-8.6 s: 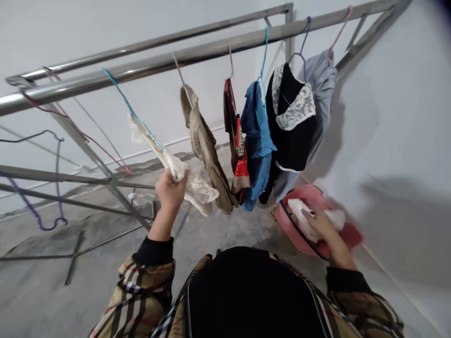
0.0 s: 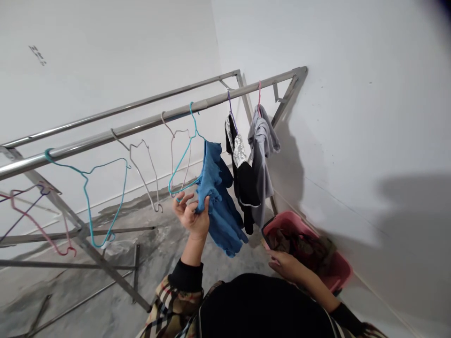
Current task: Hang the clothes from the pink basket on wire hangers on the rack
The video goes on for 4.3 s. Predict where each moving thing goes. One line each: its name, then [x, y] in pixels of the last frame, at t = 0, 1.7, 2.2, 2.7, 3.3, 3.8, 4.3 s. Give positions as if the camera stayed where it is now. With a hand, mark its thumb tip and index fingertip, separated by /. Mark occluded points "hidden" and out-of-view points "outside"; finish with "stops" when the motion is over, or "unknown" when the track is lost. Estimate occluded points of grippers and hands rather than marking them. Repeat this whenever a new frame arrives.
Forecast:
black top with white lace collar: [243, 174] [241, 174] [246, 169] [250, 172] [245, 181] [248, 187] [248, 177]
blue garment: [218, 199] hidden hidden [310, 240] stops
teal wire hanger: [187, 160] [211, 148] stops
left hand: [207, 197]/[200, 207] [251, 158]/[231, 147] [245, 150]/[232, 143] [253, 151]/[244, 145] [244, 161]/[238, 166] [241, 170]/[240, 168] [237, 170]/[234, 169]

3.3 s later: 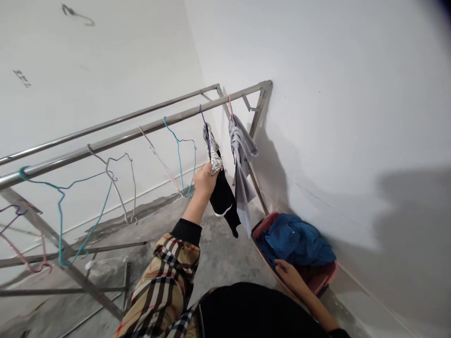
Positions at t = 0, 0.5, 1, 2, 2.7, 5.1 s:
black top with white lace collar: [221, 186] [223, 191] [220, 182] [219, 176] [216, 182] [230, 282]
left hand: [219, 167]/[214, 172] [216, 175]/[216, 174] [211, 176]/[208, 175] [205, 175]/[206, 177] [206, 180]/[209, 177] [223, 289]/[223, 269]
right hand: [276, 266]/[272, 262] [273, 271]/[268, 269] [271, 271]/[267, 269] [269, 272]/[265, 268] [265, 275]/[261, 272] [235, 272]/[234, 276]

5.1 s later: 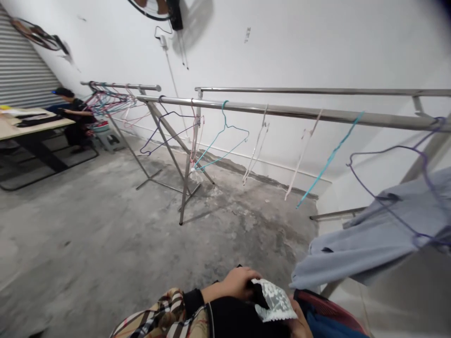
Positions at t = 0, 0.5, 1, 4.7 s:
black top with white lace collar: [264, 302] [235, 267] [182, 238] [117, 225]
left hand: [253, 295]/[264, 283] [215, 249]/[221, 246] [160, 218]/[163, 222] [117, 213]/[119, 220]

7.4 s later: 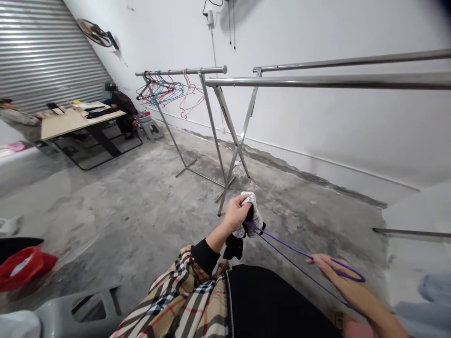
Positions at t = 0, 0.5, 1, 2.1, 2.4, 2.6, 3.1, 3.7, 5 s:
black top with white lace collar: [245, 223] [258, 228] [269, 241] [269, 226] [274, 234] [272, 226] [287, 229] [281, 237] [276, 236]
purple wire hanger: [304, 263] [295, 243] [312, 252] [319, 219] [343, 233] [313, 223] [292, 209] [283, 216] [284, 226]
left hand: [252, 201]/[255, 196] [281, 240]/[291, 232] [277, 232]/[278, 229] [269, 204]/[273, 200] [281, 211]/[284, 208] [267, 204]/[271, 201] [253, 200]/[255, 198] [245, 205]/[248, 204] [247, 219]/[253, 214]
right hand: [314, 259]/[310, 262] [283, 231]/[276, 240] [305, 235]/[301, 239] [290, 236]/[293, 229] [284, 229]/[290, 218] [304, 240]/[308, 229] [343, 247]/[337, 235] [348, 242]/[340, 245] unknown

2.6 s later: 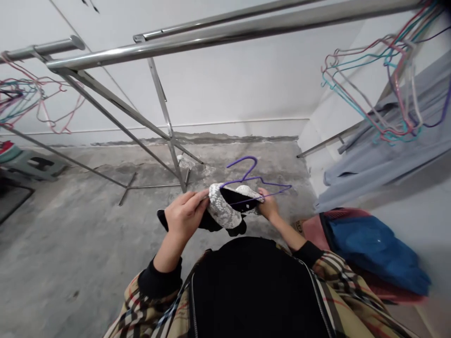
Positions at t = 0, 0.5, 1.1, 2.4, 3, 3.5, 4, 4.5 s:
black top with white lace collar: [225, 208] [236, 205] [234, 215] [227, 221] [230, 205] [227, 206] [233, 215] [252, 214]
purple wire hanger: [254, 186] [233, 185] [229, 195] [230, 207] [216, 192] [225, 192] [232, 197] [256, 186]
left hand: [206, 196]/[208, 191] [193, 199]/[196, 195] [188, 208]/[193, 204] [195, 222]/[200, 212] [195, 210]/[198, 205] [200, 203]/[204, 200] [197, 209]/[201, 204] [166, 199]/[173, 196]
right hand: [256, 200]/[256, 189] [278, 192]/[273, 184] [279, 186]/[277, 191] unknown

